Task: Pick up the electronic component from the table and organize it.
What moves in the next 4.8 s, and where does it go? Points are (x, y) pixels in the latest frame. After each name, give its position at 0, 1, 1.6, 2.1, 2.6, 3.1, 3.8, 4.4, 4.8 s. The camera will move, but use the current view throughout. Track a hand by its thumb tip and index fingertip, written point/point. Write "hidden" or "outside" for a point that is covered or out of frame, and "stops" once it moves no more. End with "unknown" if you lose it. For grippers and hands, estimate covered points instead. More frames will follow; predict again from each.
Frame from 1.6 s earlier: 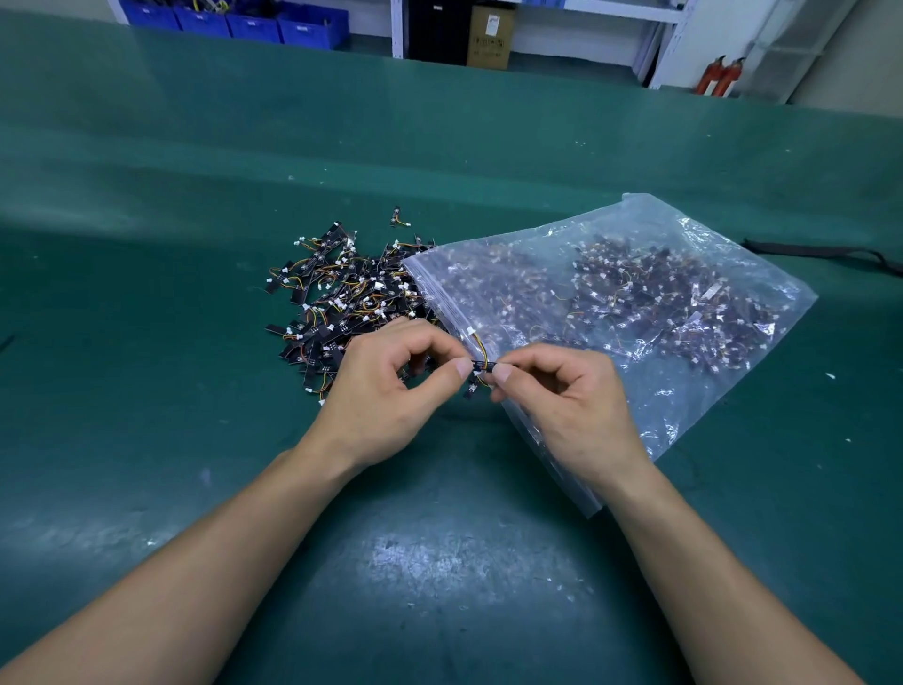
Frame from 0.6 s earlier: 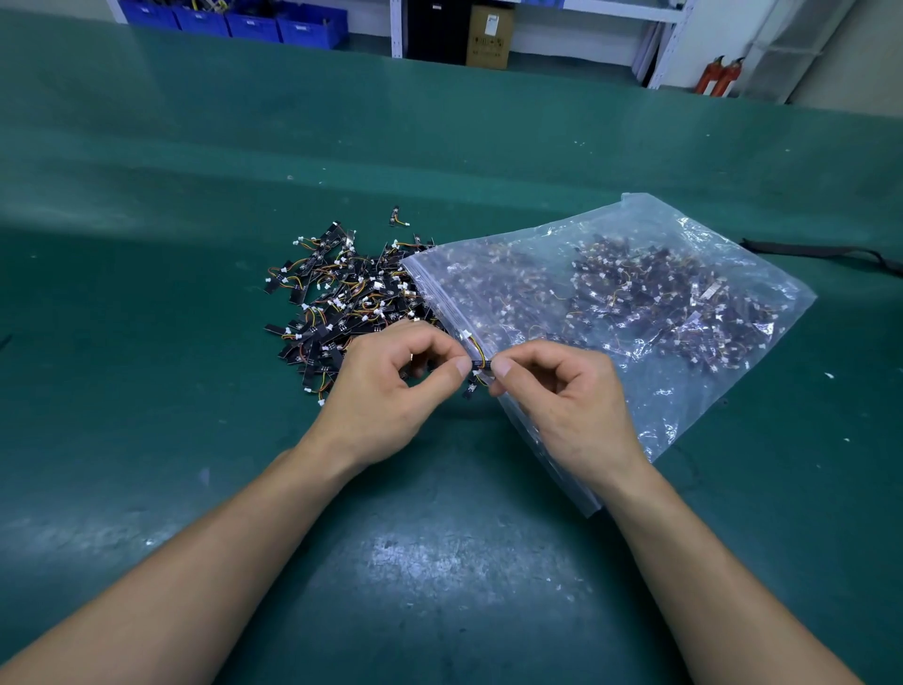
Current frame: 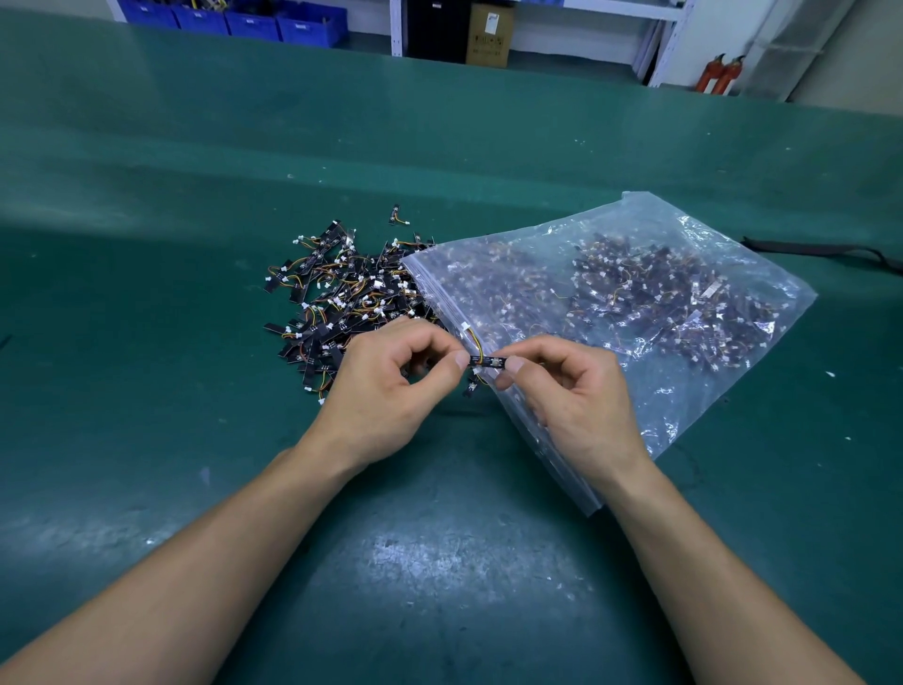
right hand: (508, 359)/(491, 364) (499, 356)/(496, 382) (500, 357)/(491, 380) (500, 358)/(494, 378) (500, 362)/(495, 356) (489, 366)/(491, 371) (501, 360)/(499, 375) stops

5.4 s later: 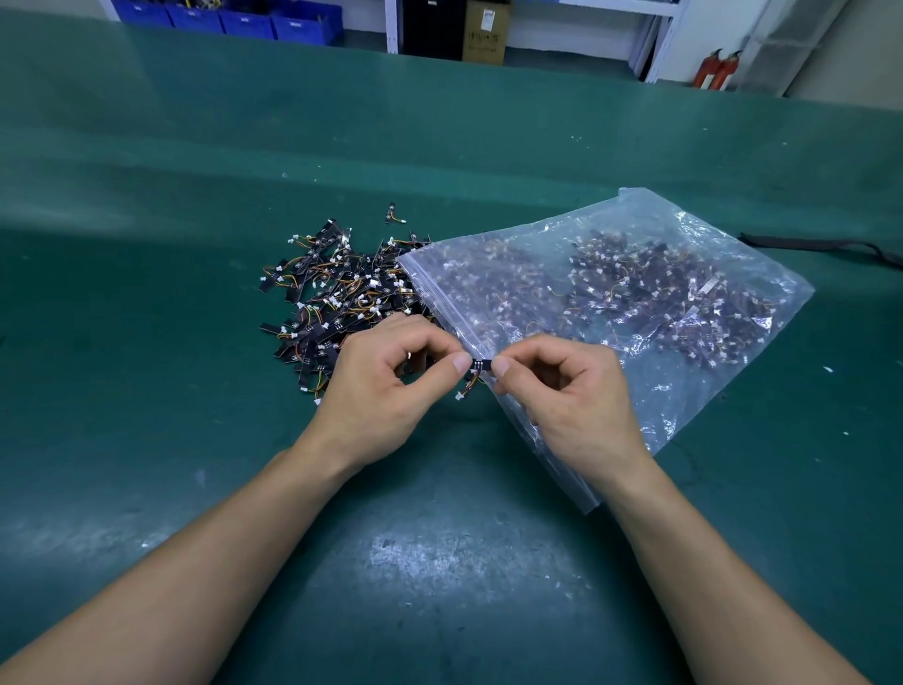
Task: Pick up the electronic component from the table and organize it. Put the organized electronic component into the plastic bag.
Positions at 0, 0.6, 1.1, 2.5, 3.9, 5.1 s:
clear zip bag of components: (607, 321) (607, 321) (607, 321) (607, 321) (615, 317) (624, 314)
left hand: (466, 354)/(463, 368) (461, 342)/(464, 361) (467, 358)/(470, 360) (461, 354)/(469, 355) (460, 369)/(456, 380) (457, 316)/(471, 301)
right hand: (494, 359)/(493, 375) (498, 355)/(496, 373) (492, 358)/(490, 366) (491, 356)/(486, 373) (535, 367)/(527, 347) (540, 341)/(541, 324)

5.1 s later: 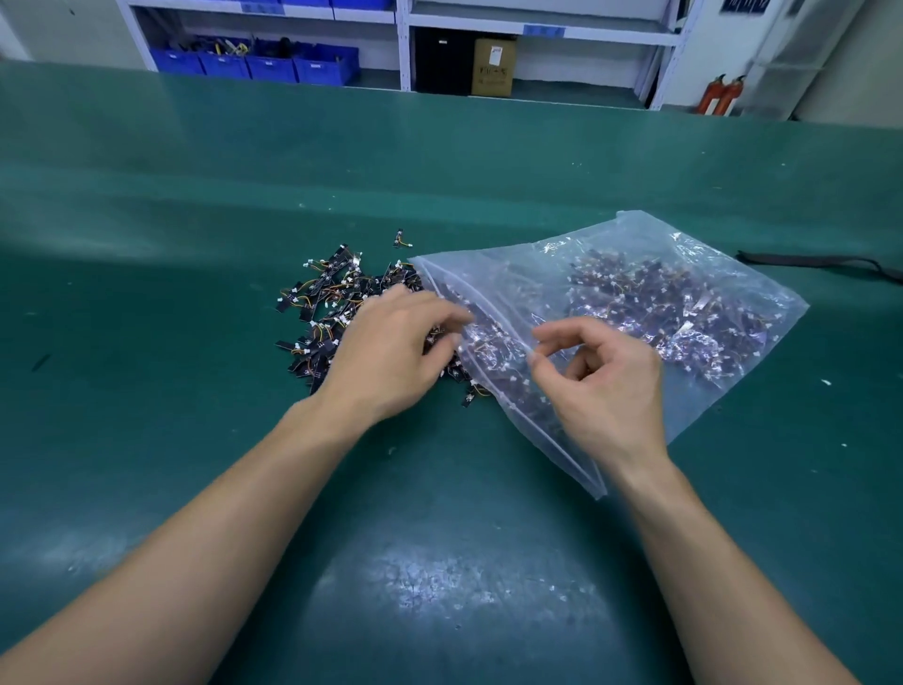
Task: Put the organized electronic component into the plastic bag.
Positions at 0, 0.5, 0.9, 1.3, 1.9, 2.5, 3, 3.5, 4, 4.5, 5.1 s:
small black circuit board with wires: hidden hidden hidden (426, 352) (467, 388) (479, 373) (480, 373) (475, 379) (477, 375) (478, 366) (475, 366)
left hand: (456, 332)/(470, 318) (424, 370)/(428, 356) (432, 355)/(425, 347) (424, 336)/(416, 337) (463, 351)/(455, 352) (453, 347)/(454, 356) (467, 371)/(463, 388) (464, 372)/(463, 388) (462, 365)/(458, 380) (460, 361)/(463, 372) (457, 357)/(465, 364)
right hand: (532, 355)/(532, 338) (499, 380)/(500, 382) (497, 382)/(495, 386) (498, 380)/(496, 384) (483, 376)/(485, 387) (499, 359)/(500, 384) (487, 370)/(486, 387) (487, 371)/(481, 385) (485, 367)/(482, 385) (492, 365)/(487, 387) (493, 367)/(488, 382)

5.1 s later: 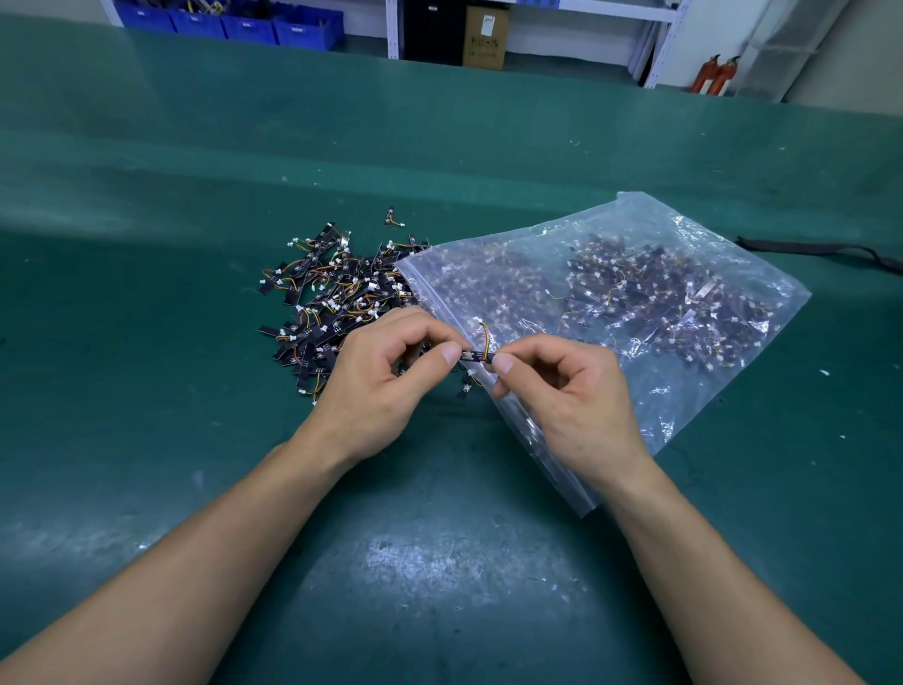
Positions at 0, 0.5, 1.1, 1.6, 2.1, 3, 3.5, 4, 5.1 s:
left hand: (458, 346)/(466, 354) (459, 351)/(461, 363) (464, 352)/(462, 366) (458, 356)/(458, 370) (459, 358)/(459, 369) (466, 357)/(468, 358) (473, 367)/(472, 352) (473, 358)/(462, 360) (460, 355)/(460, 363)

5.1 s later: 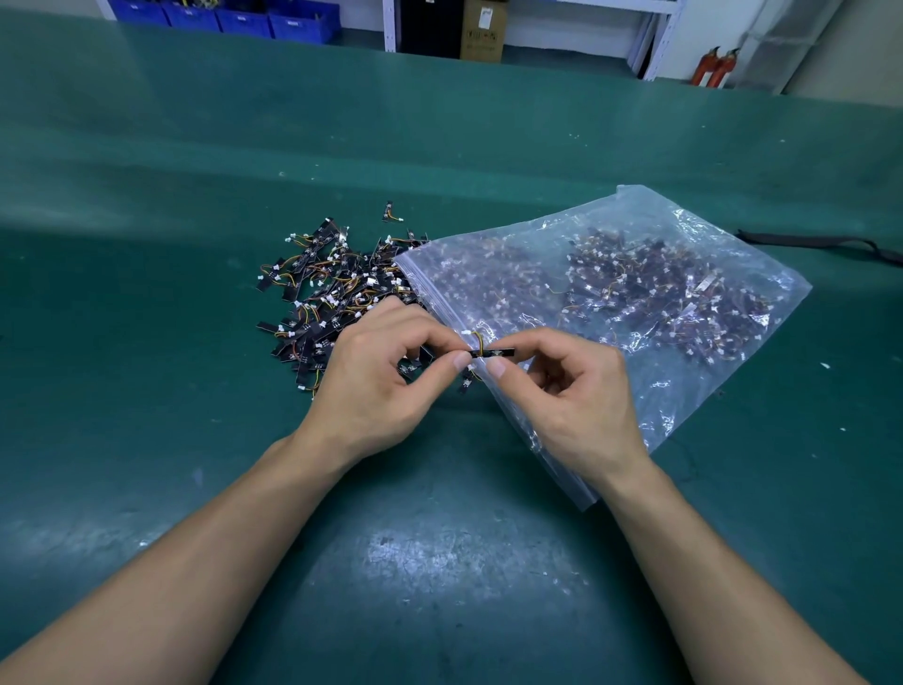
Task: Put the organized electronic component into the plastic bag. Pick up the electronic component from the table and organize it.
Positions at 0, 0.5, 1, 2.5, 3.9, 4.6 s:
left hand: (460, 350)/(460, 358) (459, 349)/(456, 359) (457, 351)/(454, 361) (423, 354)/(423, 349) (427, 316)/(422, 320) (407, 315)/(406, 318)
right hand: (492, 360)/(488, 357) (500, 361)/(490, 347) (537, 355)/(532, 328) (496, 387)/(494, 376) (486, 370)/(484, 379) (476, 380)/(473, 385)

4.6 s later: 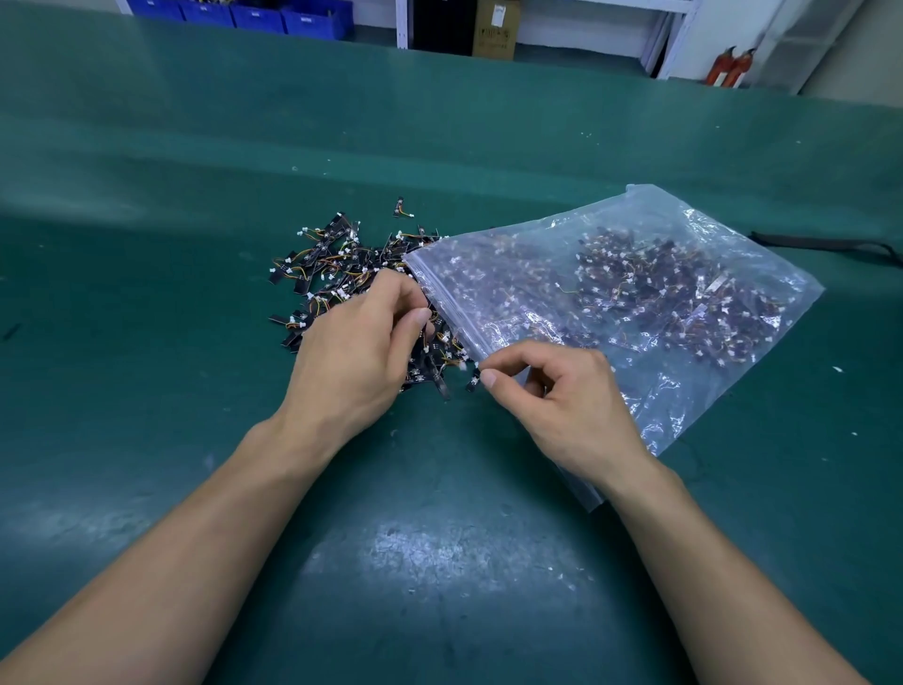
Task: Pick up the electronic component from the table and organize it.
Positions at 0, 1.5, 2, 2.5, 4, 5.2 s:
small black circuit board with wires: (430, 339) (496, 342) (488, 353) stops
left hand: (418, 309)/(417, 312) (474, 347)/(480, 340) (473, 353)/(479, 358) (473, 354)/(475, 364) stops
right hand: (486, 375)/(482, 380) (505, 341)/(515, 349) (501, 351)/(501, 361) (499, 348)/(493, 364) (499, 352)/(488, 358) (500, 353)/(493, 364)

